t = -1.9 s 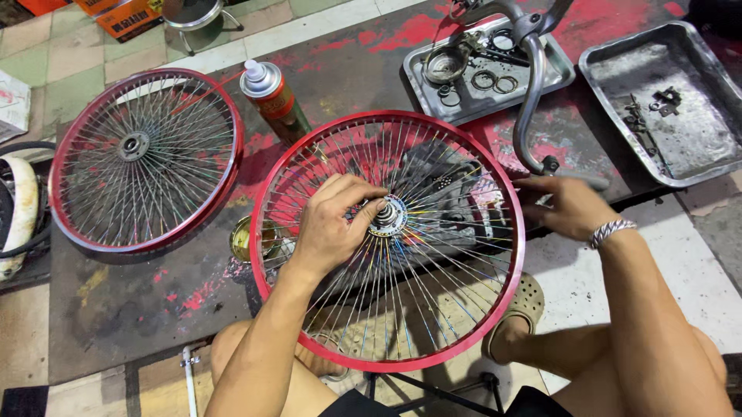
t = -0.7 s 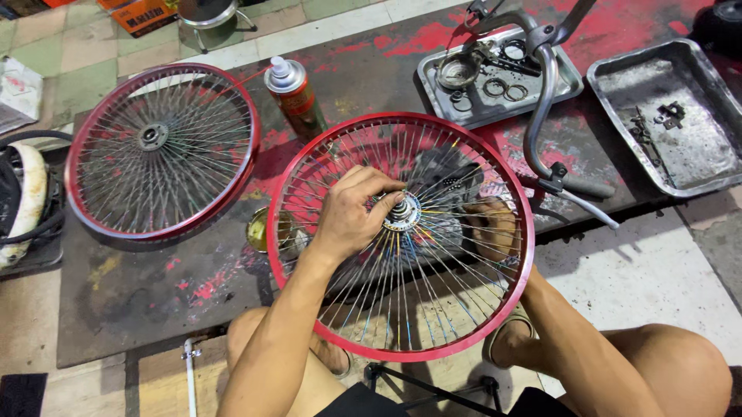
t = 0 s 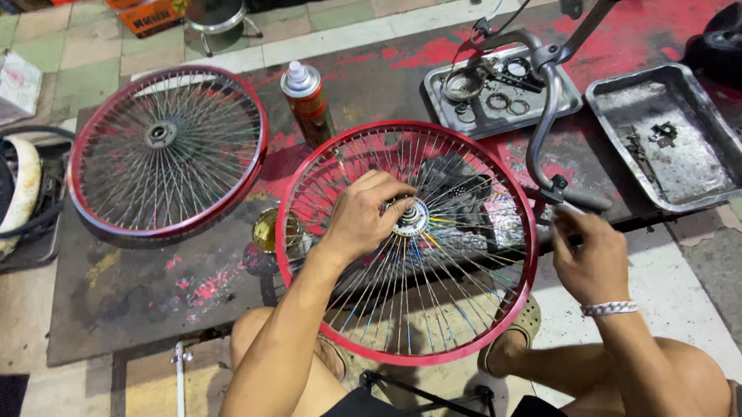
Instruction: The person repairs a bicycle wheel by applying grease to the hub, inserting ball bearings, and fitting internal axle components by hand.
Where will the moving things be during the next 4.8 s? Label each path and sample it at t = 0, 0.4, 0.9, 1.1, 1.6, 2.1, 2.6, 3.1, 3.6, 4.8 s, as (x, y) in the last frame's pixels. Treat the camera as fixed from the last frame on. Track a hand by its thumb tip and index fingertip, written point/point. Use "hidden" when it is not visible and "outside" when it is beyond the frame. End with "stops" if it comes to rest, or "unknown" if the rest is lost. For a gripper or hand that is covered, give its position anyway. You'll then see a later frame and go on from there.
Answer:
red spoked wheel with chrome hub and axle: (407, 234) (410, 231) (414, 231) (412, 230) (421, 234) (422, 234) (421, 235) (419, 236) stops
left hand: (411, 203)/(411, 192) (407, 203)/(411, 188) (415, 204)/(413, 181) (416, 207)/(408, 192) (412, 206)/(411, 191) (417, 211)/(407, 193) (418, 217)/(406, 202) (418, 217)/(398, 202) (414, 219)/(408, 200) (420, 215)/(395, 209)
right hand: (548, 232)/(551, 213) (412, 219)/(410, 197) (409, 218)/(414, 202) (409, 220)/(416, 204) (413, 217)/(418, 197) (412, 219)/(421, 204) (413, 224)/(419, 208) (411, 224)/(421, 213) (411, 226)/(422, 217) (480, 206)/(504, 169)

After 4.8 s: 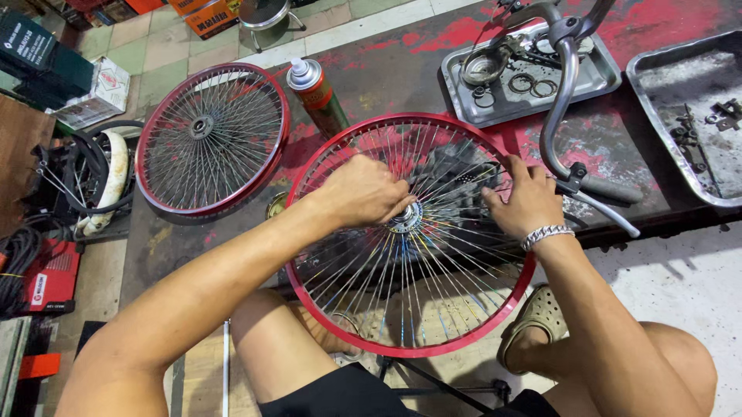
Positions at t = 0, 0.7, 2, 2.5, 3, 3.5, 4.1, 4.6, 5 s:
red spoked wheel with chrome hub and axle: (410, 228) (409, 229) (408, 226) (408, 226) (406, 227) (406, 226) (462, 227) (427, 175) (358, 173)
left hand: (409, 202)/(385, 196) (396, 212)/(395, 199) (406, 207)/(384, 194) (410, 213)/(386, 209) (404, 213)/(391, 203) (404, 206)/(383, 201) (421, 196)/(401, 204) (330, 166)/(337, 193) (293, 168)/(302, 195)
right hand: (484, 194)/(514, 155) (404, 220)/(413, 207) (496, 197)/(524, 164) (492, 208)/(529, 165) (494, 209)/(532, 167) (498, 210)/(534, 170) (587, 153)/(578, 133) (574, 119)/(547, 84) (434, 171)/(426, 200)

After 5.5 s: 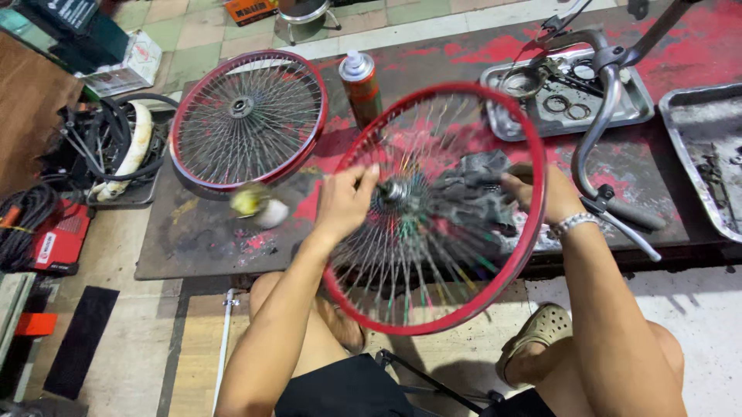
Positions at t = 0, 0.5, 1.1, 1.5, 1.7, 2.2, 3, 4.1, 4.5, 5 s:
red spoked wheel with chrome hub and axle: (427, 205) (396, 219) stops
large deep metal tray: (712, 160) (712, 160) (712, 160) (712, 160) (712, 160) (712, 160) outside outside stops
gray rag: (475, 191) (475, 191) (475, 191) (506, 203) (521, 195) stops
left hand: (374, 166)/(368, 181) (368, 177)/(356, 190) (515, 315)/(515, 289) (512, 255)/(498, 221) (505, 250)/(497, 226) (549, 264)/(554, 238) (681, 235)/(686, 228) (594, 228)/(593, 204) (545, 94)/(513, 57) (527, 98)/(508, 69)
right hand: (501, 181)/(503, 181) (513, 229)/(531, 198) (546, 231)/(554, 223) (533, 270)/(526, 219) (539, 292)/(520, 237) (590, 245)/(585, 209) (729, 259)/outside (591, 211)/(594, 199) (516, 166)/(539, 141) (491, 142)/(485, 159)

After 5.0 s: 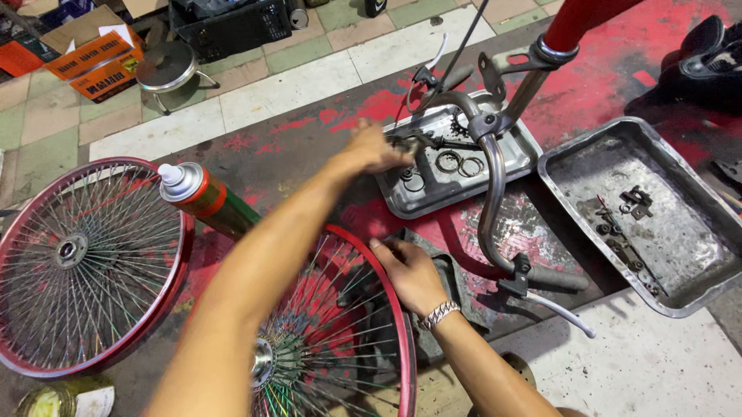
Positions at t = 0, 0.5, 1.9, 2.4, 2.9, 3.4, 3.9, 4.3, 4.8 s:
red spoked wheel with chrome hub and axle: (296, 353) (284, 355) (301, 382) (298, 385) (304, 342) (288, 325) (293, 329) (290, 323) (292, 313)
round metal band brake: (398, 146) (350, 203) stops
small metal axle nut: hidden hidden (329, 215) (278, 226) (204, 304) (302, 288) (405, 190) (413, 166) (421, 143)
left hand: (411, 165)/(386, 134) (344, 227)/(336, 179) (320, 216)/(328, 210) (263, 235)/(279, 216) (208, 319)/(196, 298) (307, 300)/(299, 279) (409, 209)/(405, 188) (414, 139)/(413, 135) (416, 158)/(423, 142)
right hand: (375, 245)/(379, 254) (377, 244)/(385, 240) (362, 274)/(368, 285) (342, 285)/(356, 292) (372, 253)/(386, 284) (388, 272)/(398, 288) (381, 274)/(395, 286) (384, 269)/(393, 275) (381, 267)/(389, 268)

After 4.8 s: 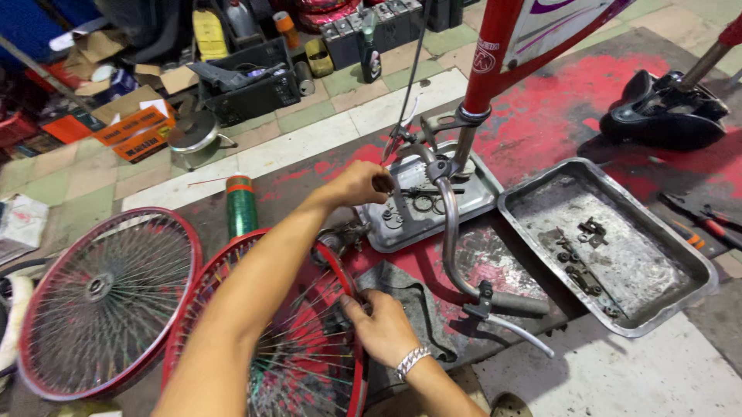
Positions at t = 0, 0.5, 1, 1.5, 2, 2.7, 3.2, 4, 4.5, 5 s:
red spoked wheel with chrome hub and axle: (267, 345) (262, 365) (265, 353) (261, 351) (246, 358) (250, 361) (222, 369) (233, 357) (225, 359) (250, 348)
small metal axle nut: (390, 189) (298, 273) (175, 377) (190, 369) (204, 360) (209, 357) (178, 365) (204, 358) (191, 361) (194, 358)
left hand: (385, 202)/(392, 188) (286, 282)/(304, 259) (178, 389)/(173, 366) (190, 377)/(184, 356) (196, 357)/(177, 372) (194, 364)/(182, 365) (143, 390)/(148, 362) (184, 357)/(166, 340) (167, 378)/(180, 358) (195, 359)/(177, 338)
right hand: (345, 299)/(357, 302) (341, 298)/(356, 306) (343, 301)/(348, 311) (338, 304)/(345, 314) (225, 387)/(221, 350) (225, 377)/(216, 352) (224, 376)/(210, 346) (223, 372)/(216, 344) (228, 365)/(220, 324) (255, 385)/(244, 326)

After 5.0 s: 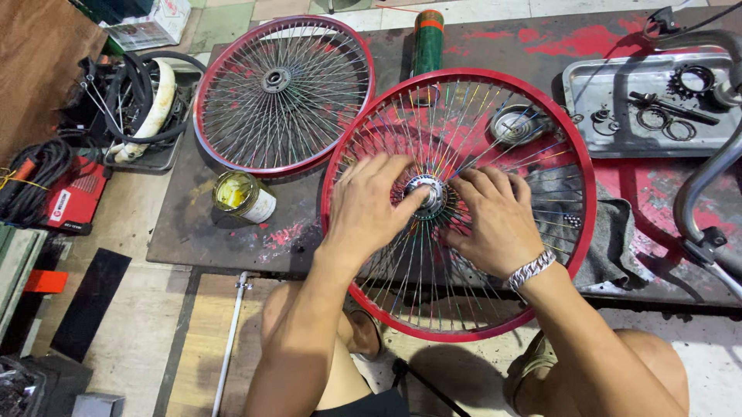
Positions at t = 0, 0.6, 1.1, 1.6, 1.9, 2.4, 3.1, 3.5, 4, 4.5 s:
left hand: (425, 190)/(408, 161) (408, 185)/(411, 157) (410, 196)/(420, 179) (410, 185)/(411, 162) (411, 190)/(419, 161) (421, 188)/(409, 177) (423, 192)/(413, 161) (419, 190)/(412, 165) (417, 189)/(403, 184) (424, 185)/(409, 179)

